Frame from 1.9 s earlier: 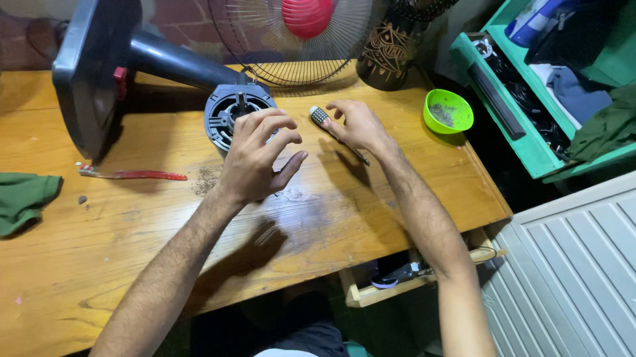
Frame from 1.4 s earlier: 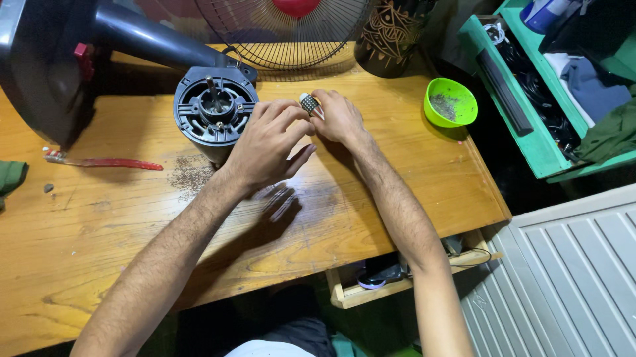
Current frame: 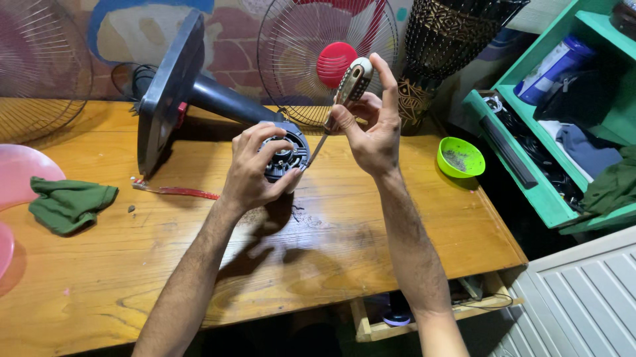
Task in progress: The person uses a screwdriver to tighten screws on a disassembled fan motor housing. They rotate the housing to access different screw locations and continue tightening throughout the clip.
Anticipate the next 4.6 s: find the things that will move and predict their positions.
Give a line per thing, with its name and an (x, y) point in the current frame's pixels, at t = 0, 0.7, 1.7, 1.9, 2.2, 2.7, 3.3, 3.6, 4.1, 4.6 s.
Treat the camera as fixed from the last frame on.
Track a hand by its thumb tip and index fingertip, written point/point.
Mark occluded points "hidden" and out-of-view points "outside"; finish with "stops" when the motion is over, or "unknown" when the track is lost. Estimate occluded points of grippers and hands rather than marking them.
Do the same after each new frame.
screwdriver with patterned handle: (336, 111) (293, 114) (271, 120) (271, 118) (279, 111) (284, 114) (278, 120) (283, 114) stops
left hand: (298, 172)/(288, 149) (278, 166)/(271, 161) (274, 166)/(270, 159) (272, 162)/(272, 153) (280, 161)/(277, 153) (284, 164)/(278, 153) (279, 163)/(282, 150) (282, 169)/(278, 154) (282, 166)/(277, 156) (275, 166)/(279, 155)
right hand: (333, 109)/(376, 58) (299, 111)/(337, 64) (287, 127)/(303, 73) (291, 112)/(299, 62) (273, 101)/(286, 64) (292, 107)/(286, 81) (282, 121)/(281, 89) (277, 96)/(293, 67) (288, 108)/(315, 93) (280, 105)/(299, 84)

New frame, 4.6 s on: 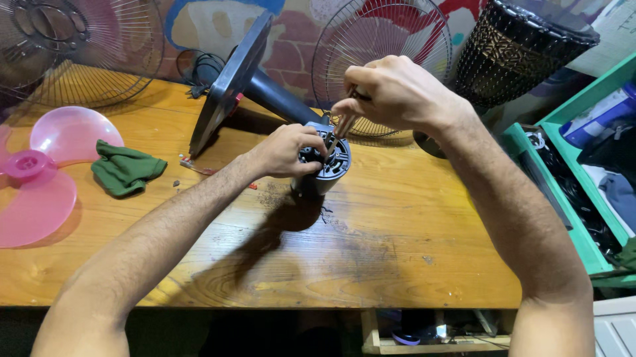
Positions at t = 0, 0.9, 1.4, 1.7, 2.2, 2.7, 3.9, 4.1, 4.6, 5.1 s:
right hand: (337, 110)/(356, 93) (354, 130)/(351, 107) (345, 128)/(343, 82) (336, 126)/(360, 101) (349, 133)/(340, 106) (353, 129)/(348, 90) (355, 129)/(341, 92) (349, 139)/(351, 108) (348, 136)/(338, 107) (339, 116)/(347, 75)

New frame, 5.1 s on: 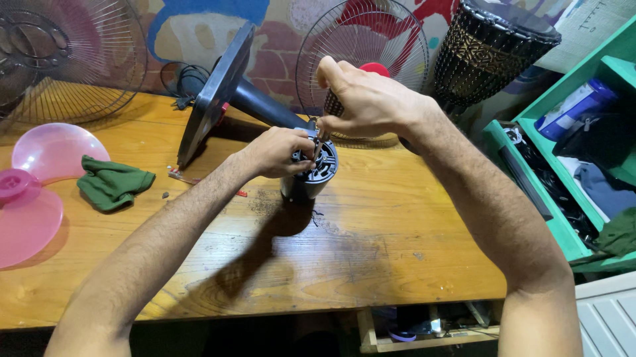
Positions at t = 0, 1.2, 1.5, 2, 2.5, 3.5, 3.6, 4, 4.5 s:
left hand: (313, 169)/(308, 161) (325, 139)/(330, 110) (334, 131)/(319, 101) (318, 129)/(328, 122) (337, 148)/(328, 128) (324, 137)/(318, 125) (321, 135)/(321, 121) (316, 131)/(330, 135) (323, 139)/(320, 130)
right hand: (319, 119)/(324, 79) (331, 120)/(321, 82) (315, 118)/(331, 84) (333, 113)/(317, 82) (307, 115)/(336, 91) (304, 114)/(329, 85) (308, 108)/(333, 85) (322, 112)/(320, 79) (307, 106)/(345, 94)

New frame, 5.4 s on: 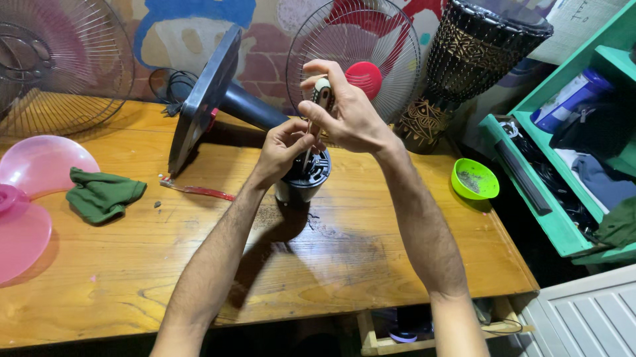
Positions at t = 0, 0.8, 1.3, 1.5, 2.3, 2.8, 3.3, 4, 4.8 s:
screwdriver with patterned handle: (314, 124) (314, 122) (317, 126) (317, 123) (327, 132) (322, 133) (321, 130) (318, 123) (322, 127)
left hand: (312, 137)/(316, 134) (307, 135)/(320, 136) (312, 142)/(321, 136) (305, 133)/(316, 128) (313, 144)/(307, 144) (312, 142)/(305, 144) (311, 140)/(303, 146) (311, 140)/(305, 145) (312, 142)/(310, 143)
right hand: (304, 108)/(311, 69) (305, 110)/(313, 67) (295, 108)/(330, 80) (297, 104)/(330, 77) (335, 109)/(343, 83) (338, 117)/(331, 92) (303, 96)/(330, 91) (304, 98)/(314, 72) (308, 106)/(329, 79)

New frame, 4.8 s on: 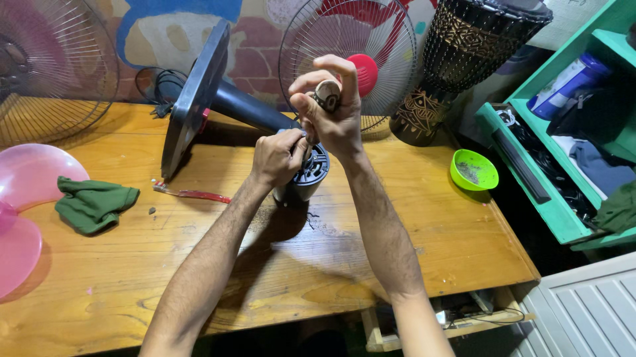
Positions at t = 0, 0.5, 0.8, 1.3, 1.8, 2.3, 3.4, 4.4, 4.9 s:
right hand: (300, 103)/(320, 73) (303, 100)/(321, 72) (315, 91)/(317, 62) (296, 93)/(332, 76) (328, 109)/(320, 80) (313, 98)/(328, 74) (308, 113)/(339, 100) (312, 118)/(339, 97) (314, 123)/(346, 96)

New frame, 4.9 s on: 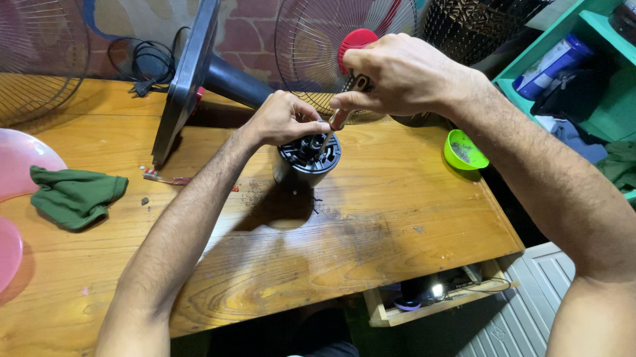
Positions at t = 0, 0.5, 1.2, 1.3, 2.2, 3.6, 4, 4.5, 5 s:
screwdriver with patterned handle: (340, 113) (356, 115) (390, 123) (386, 128) (388, 123) (354, 159) (352, 168) stops
left hand: (326, 132)/(321, 127) (323, 137)/(320, 129) (303, 182)/(297, 137) (306, 182)/(298, 135) (311, 177)/(297, 133) (313, 179)/(308, 134) (283, 190)/(276, 165) (196, 200)/(180, 193) outside
right hand: (336, 106)/(369, 78) (356, 99)/(383, 86) (419, 107)/(408, 121) (414, 111)/(405, 126) (387, 143)/(376, 138) (348, 176)/(363, 169) (355, 175)/(364, 174) (235, 210)/(238, 204) (43, 236)/(39, 228)

